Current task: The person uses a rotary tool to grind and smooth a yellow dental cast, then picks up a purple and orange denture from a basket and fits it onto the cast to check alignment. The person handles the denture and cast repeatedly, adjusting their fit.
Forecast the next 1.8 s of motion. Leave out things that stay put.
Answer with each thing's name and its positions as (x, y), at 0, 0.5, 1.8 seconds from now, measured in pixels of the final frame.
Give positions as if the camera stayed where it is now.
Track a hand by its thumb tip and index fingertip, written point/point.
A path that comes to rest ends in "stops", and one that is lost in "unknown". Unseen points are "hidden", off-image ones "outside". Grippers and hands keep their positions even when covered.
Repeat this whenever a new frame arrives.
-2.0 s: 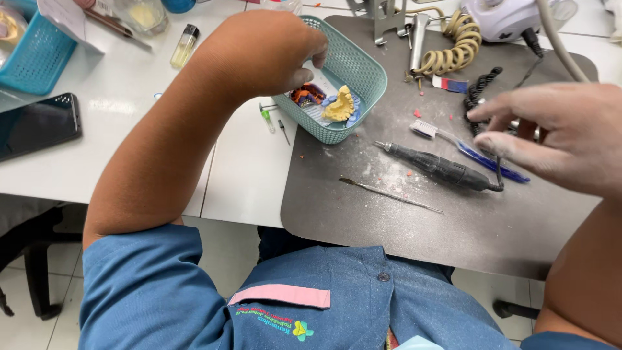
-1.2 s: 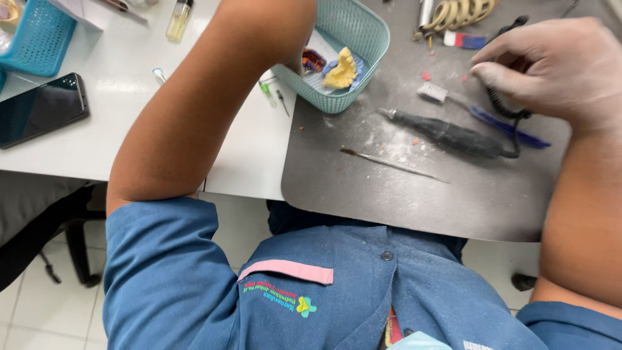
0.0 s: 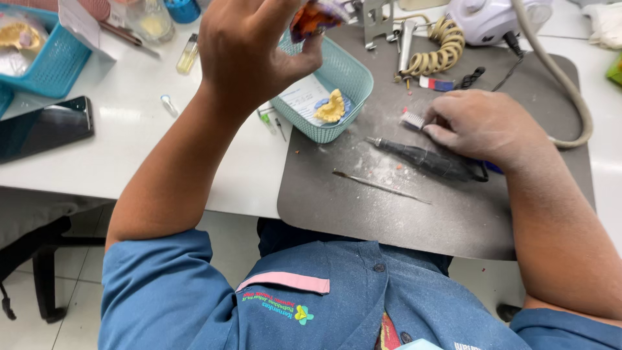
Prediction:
purple and orange denture: (316, 19) (333, 44) hidden
blue and white toothbrush: (420, 123) (449, 104) (405, 121)
left hand: (304, 34)/(305, 2) (322, 55)/(322, 30) unknown
right hand: (428, 132)/(434, 125) (446, 97)/(451, 83) (412, 121)/(407, 107)

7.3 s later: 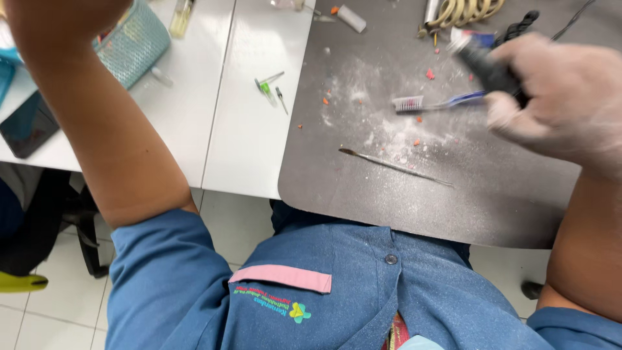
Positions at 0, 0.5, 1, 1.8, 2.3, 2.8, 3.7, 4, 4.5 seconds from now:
blue and white toothbrush: (449, 102) (449, 102) (449, 102) (449, 102) (508, 29) outside hidden hidden hidden
black rotary handpiece: (491, 70) (460, 70) (528, 15) (504, 42) (518, 42) (534, 42) stops
right hand: (503, 91)/(506, 58) (455, 89)/(465, 74) (528, 43)/(550, 22) (508, 41)/(516, 12) (516, 43)/(520, 33) outside outside outside (326, 105)/(341, 89)

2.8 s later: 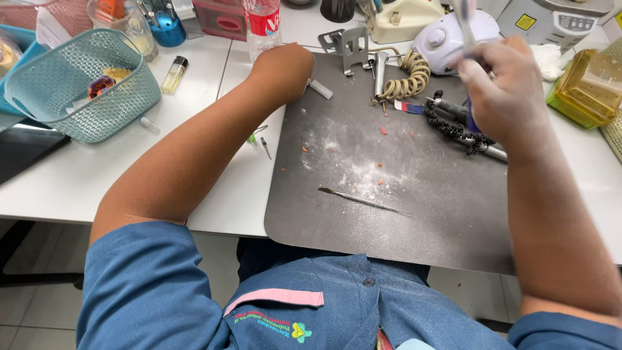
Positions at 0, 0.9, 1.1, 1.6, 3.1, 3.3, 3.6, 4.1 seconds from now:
small dark-tipped bur: (266, 148) (266, 148) (266, 148) (266, 148) (306, 56) hidden hidden hidden
left hand: (298, 77)/(296, 76) (311, 72)/(317, 61) (303, 71)/(304, 66) (248, 126)/(261, 102) (280, 92)/(275, 66) (282, 92)/(276, 66) (285, 104)/(278, 85) (288, 97)/(283, 81)
right hand: (474, 63)/(465, 64) (354, 45)/(364, 43) (352, 74)/(367, 67) (315, 147)/(325, 136) (315, 62)/(317, 61) (325, 48)/(317, 46) unknown

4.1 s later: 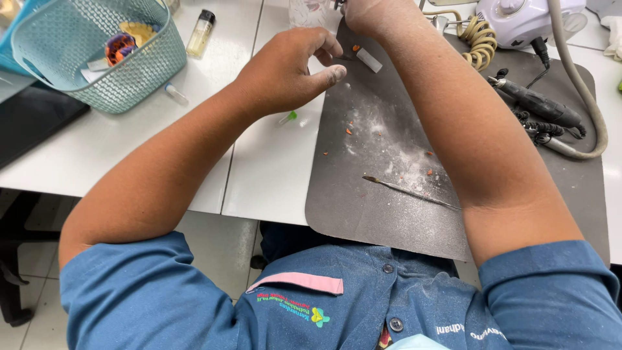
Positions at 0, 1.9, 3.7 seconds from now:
small translucent white case: (369, 60) (424, 47) hidden
small green-capped clear tube: (289, 118) hidden (306, 125)
left hand: (340, 75)/(335, 56) (291, 122)/(284, 113) (297, 134)/(292, 122)
right hand: (352, 10)/(348, 6) (436, 52)/(439, 47) (360, 53)/(360, 55)

